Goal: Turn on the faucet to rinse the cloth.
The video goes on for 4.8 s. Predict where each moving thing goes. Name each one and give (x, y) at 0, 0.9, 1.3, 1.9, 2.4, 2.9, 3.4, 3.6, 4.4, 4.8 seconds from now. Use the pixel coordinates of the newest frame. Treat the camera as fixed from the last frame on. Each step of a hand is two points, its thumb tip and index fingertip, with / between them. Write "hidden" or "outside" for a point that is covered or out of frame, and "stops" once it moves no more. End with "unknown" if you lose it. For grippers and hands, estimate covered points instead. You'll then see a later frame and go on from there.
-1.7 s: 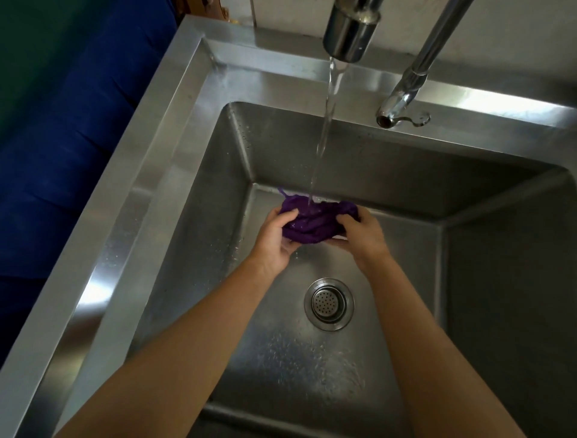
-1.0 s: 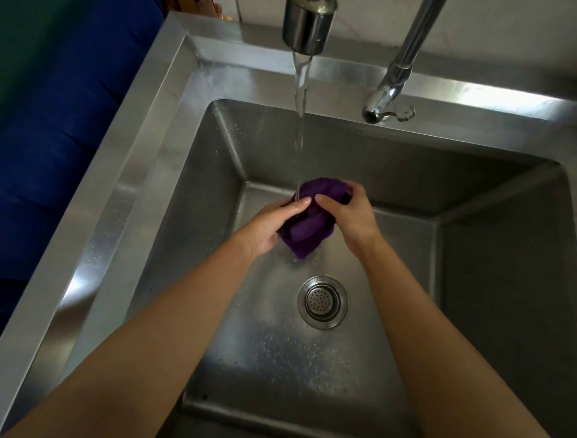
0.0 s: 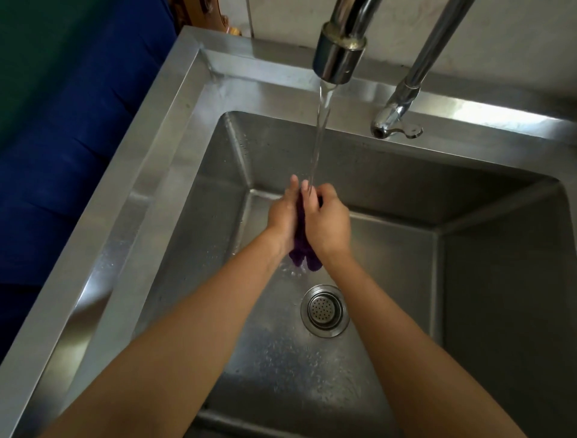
purple cloth: (302, 242) (311, 219) (300, 231) (300, 227) (313, 222) (311, 229) (304, 236) (298, 238) (300, 248) (290, 255)
left hand: (298, 179)/(317, 204) (300, 190)/(312, 197) (296, 196)/(314, 211) (301, 192)/(318, 207) (292, 201)/(297, 203) (304, 206)/(306, 200) (294, 208)/(302, 220) (296, 211)/(300, 223) (299, 229)/(309, 237) (294, 219)/(303, 231)
right hand: (308, 179)/(309, 199) (335, 193)/(318, 201) (289, 193)/(300, 205) (295, 182)/(306, 199) (331, 201)/(330, 205) (309, 206)/(313, 212) (317, 226)/(309, 221) (302, 225)/(304, 218) (312, 206)/(309, 216) (298, 217)/(299, 225)

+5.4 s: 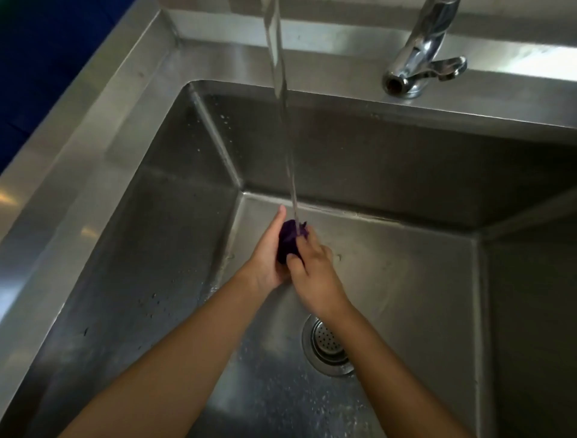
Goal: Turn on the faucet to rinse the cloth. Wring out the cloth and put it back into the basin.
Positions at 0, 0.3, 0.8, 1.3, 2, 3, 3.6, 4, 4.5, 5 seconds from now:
purple cloth: (289, 240) (300, 238) (312, 232) (310, 231) (313, 227) (350, 254) (345, 276) (334, 261) (334, 265) (341, 245)
chrome faucet handle: (444, 69) (444, 69) (444, 69) (444, 69) (433, 93) stops
left hand: (285, 205)/(310, 228) (290, 208)/(320, 224) (292, 202)/(310, 230) (301, 196)/(325, 214) (299, 190)/(325, 206) (338, 231)/(348, 232) (320, 229)/(340, 265) (326, 228)/(332, 240) (335, 237)/(345, 252) (314, 200)/(339, 241)
right hand: (289, 253)/(288, 234) (290, 231)/(304, 208) (318, 184)/(321, 210) (410, 93)/(381, 129) (460, 78)/(408, 99) (375, 236)/(379, 210) (355, 234)/(348, 271) (342, 215)/(339, 236) (316, 272)/(314, 231) (354, 212)/(353, 240)

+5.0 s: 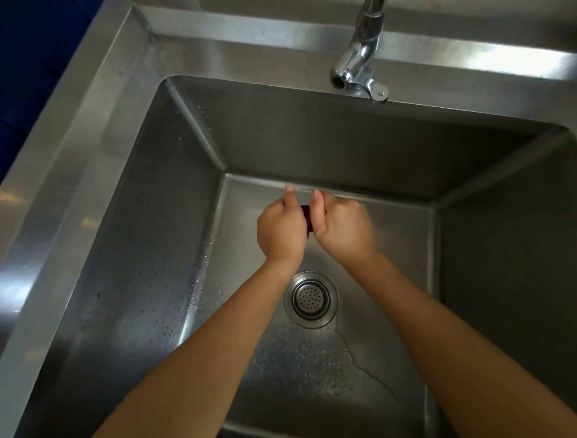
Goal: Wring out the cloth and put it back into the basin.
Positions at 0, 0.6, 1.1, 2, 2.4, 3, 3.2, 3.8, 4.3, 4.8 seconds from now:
purple cloth: (307, 219) (323, 216) (332, 203) (328, 210) (353, 214) (358, 268) (355, 296) hidden hidden hidden
left hand: (284, 181)/(306, 215) (308, 160)/(310, 199) (332, 172)/(324, 190) (306, 179)/(328, 215) (342, 174)/(338, 212) (351, 232)/(341, 260) (353, 262)/(331, 290) unknown
right hand: (315, 190)/(318, 214) (329, 181)/(329, 208) (353, 163)/(325, 194) (335, 172)/(334, 198) (368, 173)/(356, 192) (364, 242)/(355, 256) (367, 264)/(356, 287) unknown

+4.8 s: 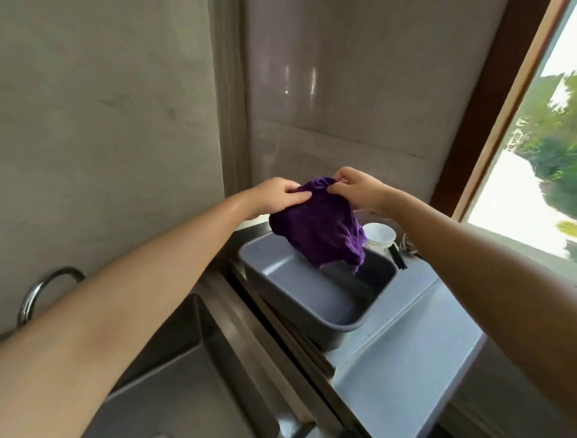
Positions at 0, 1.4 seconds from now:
purple cloth: (320, 224) (323, 247)
left hand: (312, 191)/(315, 197) (308, 229)/(308, 230)
right hand: (327, 187)/(328, 186) (330, 214)/(333, 221)

